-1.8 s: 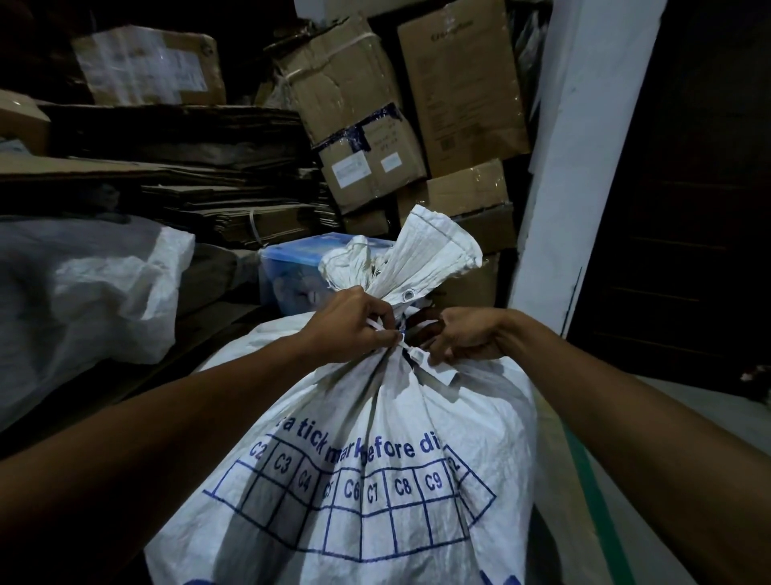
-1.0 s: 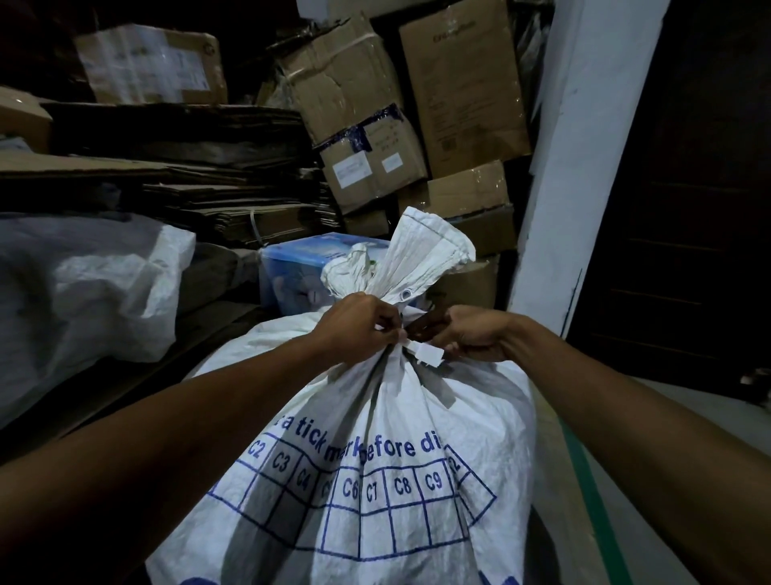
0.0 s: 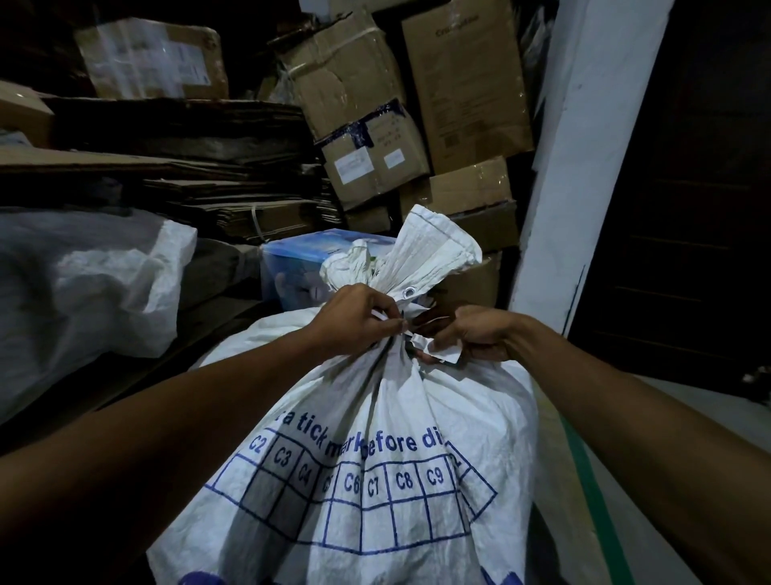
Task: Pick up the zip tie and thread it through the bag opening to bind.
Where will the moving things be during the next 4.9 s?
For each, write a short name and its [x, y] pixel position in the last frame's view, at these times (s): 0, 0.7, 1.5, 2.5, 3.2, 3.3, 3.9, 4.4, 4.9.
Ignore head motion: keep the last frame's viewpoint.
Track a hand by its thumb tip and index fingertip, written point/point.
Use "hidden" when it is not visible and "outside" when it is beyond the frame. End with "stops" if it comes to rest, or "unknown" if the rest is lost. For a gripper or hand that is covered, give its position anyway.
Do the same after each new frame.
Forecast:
white zip tie with tag: [410, 334] [410, 334] [414, 337] [403, 340] [386, 344] [386, 346] [369, 339] [366, 345] [363, 338]
left hand: [406, 321]/[397, 326] [406, 320]/[400, 325] [413, 328]/[405, 328] [395, 332]/[394, 331] [388, 333]/[386, 332] [386, 333]/[386, 332] [356, 327]/[370, 327] [369, 337]/[370, 328] [363, 328]/[370, 325]
right hand: [431, 351]/[419, 340] [431, 352]/[418, 339] [428, 349]/[413, 338] [416, 348]/[411, 348] [429, 358]/[395, 347] [423, 357]/[395, 354] [399, 348]/[379, 342] [388, 343]/[385, 350] [384, 340]/[385, 348]

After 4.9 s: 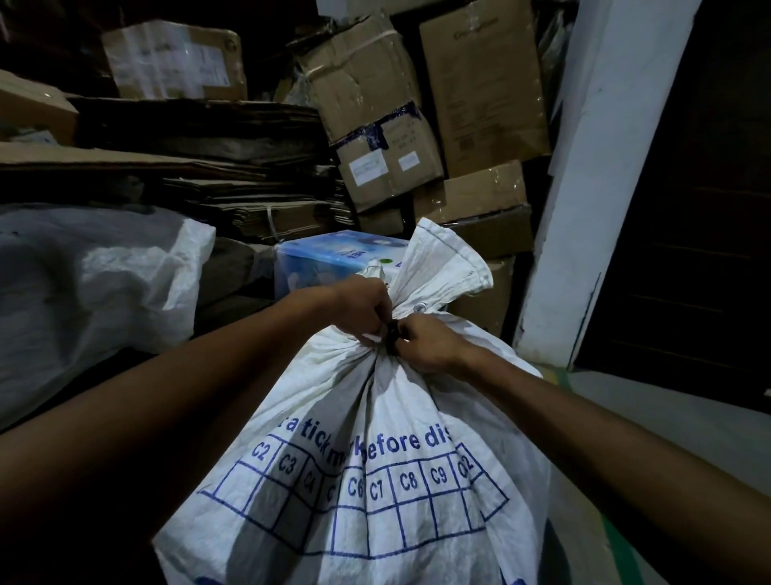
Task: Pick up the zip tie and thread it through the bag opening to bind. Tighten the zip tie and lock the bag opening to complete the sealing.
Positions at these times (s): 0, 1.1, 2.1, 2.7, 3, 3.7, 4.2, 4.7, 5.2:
white woven sack with blue print: [369, 440] [362, 435] [368, 420] [363, 423] stops
white zip tie with tag: [378, 340] [366, 325] [362, 316] [367, 317] [369, 316] [356, 321] [360, 322] stops
left hand: [379, 330]/[386, 328] [353, 327]/[364, 325] [350, 312]/[357, 309] [344, 292]/[318, 296] [311, 308]/[300, 326] [335, 305]/[342, 303] [347, 312]/[345, 314] [348, 309]/[348, 308] [351, 305]/[349, 308]
right hand: [400, 343]/[401, 351] [388, 336]/[383, 322] [364, 299]/[396, 263] [375, 304]/[406, 270] [379, 301]/[413, 271] [368, 324]/[387, 296] [369, 322]/[390, 291] [371, 322]/[392, 291] [378, 318]/[399, 282]

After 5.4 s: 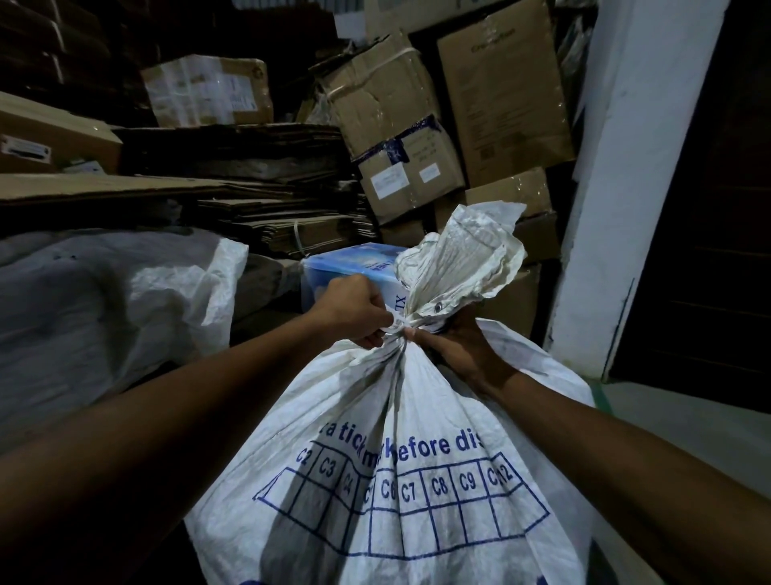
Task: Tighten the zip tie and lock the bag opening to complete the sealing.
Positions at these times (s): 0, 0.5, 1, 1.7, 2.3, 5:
left hand: [385, 320]/[383, 321] [384, 319]/[385, 323] [379, 320]/[382, 325] [385, 310]/[382, 312] [386, 319]/[376, 311] [402, 336]/[393, 329]
right hand: [407, 331]/[427, 295] [401, 329]/[420, 305] [404, 331]/[416, 307] [409, 333]/[416, 313] [399, 323]/[409, 308] [408, 332]/[417, 348]

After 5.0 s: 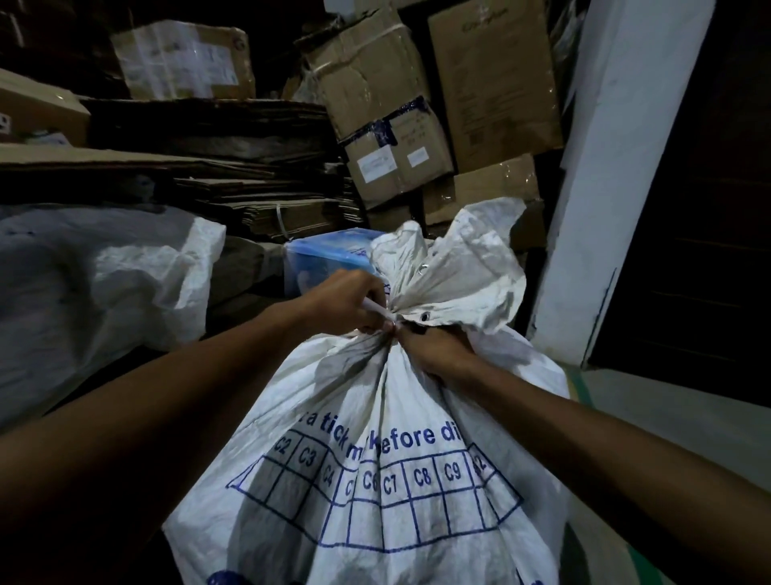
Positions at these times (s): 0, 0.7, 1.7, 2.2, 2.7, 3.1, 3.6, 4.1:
white zip tie with tag: [384, 312] [409, 345] [410, 353] [409, 353] [407, 352] [405, 354] [402, 356] [396, 354]
left hand: [385, 321]/[376, 314] [407, 347]/[404, 358] [413, 357]/[416, 345] [408, 351]/[411, 348] [400, 340]/[402, 341] [395, 345]/[401, 346] [394, 346]/[399, 346] [385, 357]/[386, 358]
right hand: [391, 317]/[400, 334] [416, 341]/[412, 330] [406, 375]/[410, 330] [406, 381]/[408, 336] [420, 345]/[424, 356] [407, 358]/[405, 348] [407, 371]/[399, 360] [406, 360]/[392, 347]

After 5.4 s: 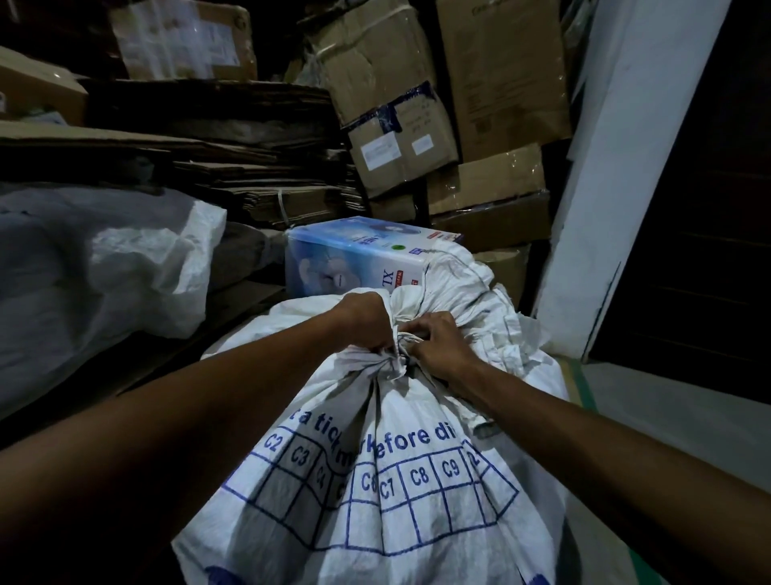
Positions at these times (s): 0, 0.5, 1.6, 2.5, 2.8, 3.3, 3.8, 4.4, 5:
white woven sack with blue print: [379, 435] [381, 434] [382, 434] [376, 432] [377, 424] [380, 418] [378, 412] [371, 409] [370, 408]
left hand: [386, 331]/[384, 329] [375, 336]/[391, 339] [412, 343]/[391, 327] [401, 350]/[396, 315] [407, 331]/[391, 301] [401, 335]/[387, 309] [364, 324]/[386, 311] [369, 295]/[430, 289] [399, 254]/[430, 262]
right hand: [404, 353]/[396, 338] [416, 340]/[407, 334] [427, 302]/[424, 306] [397, 339]/[409, 374] [403, 330]/[405, 336] [392, 266]/[406, 318] [395, 268]/[412, 281] [409, 328]/[403, 324] [384, 302]/[397, 294]

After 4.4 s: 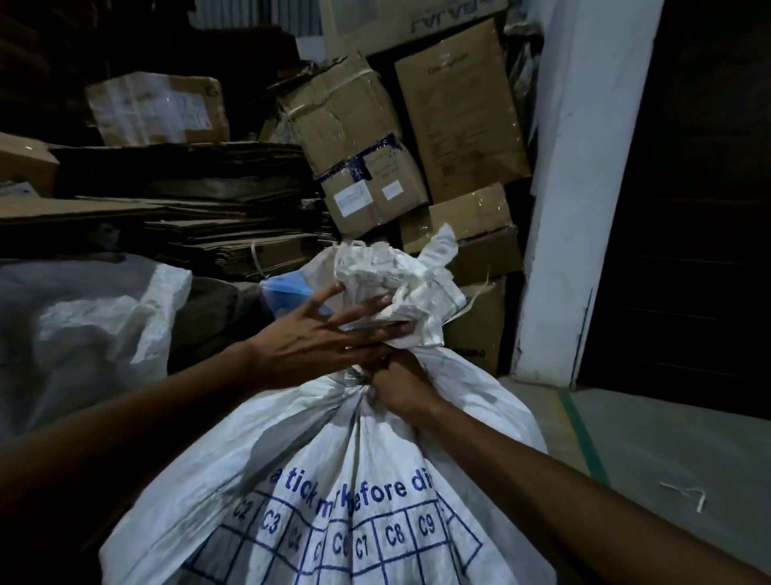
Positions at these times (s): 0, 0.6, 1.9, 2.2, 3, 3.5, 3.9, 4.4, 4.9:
white woven sack with blue print: [343, 473] [342, 471] [359, 473] [363, 475] [359, 472] [361, 467] [365, 462] [384, 411] [461, 159]
left hand: [335, 350]/[395, 340] [364, 306]/[396, 311] [386, 347]/[353, 296] [378, 325]/[363, 312] [363, 309]/[352, 310] [368, 310]/[358, 304] [368, 302]/[357, 296] [382, 253]/[370, 247] [429, 23]/[416, 30]
right hand: [380, 380]/[375, 376] [351, 356]/[366, 345] [356, 358]/[381, 314] [361, 346]/[385, 323] [359, 301]/[375, 305] [374, 311]/[381, 335] [372, 318]/[382, 333] [385, 264]/[395, 295] [442, 19]/[452, 79]

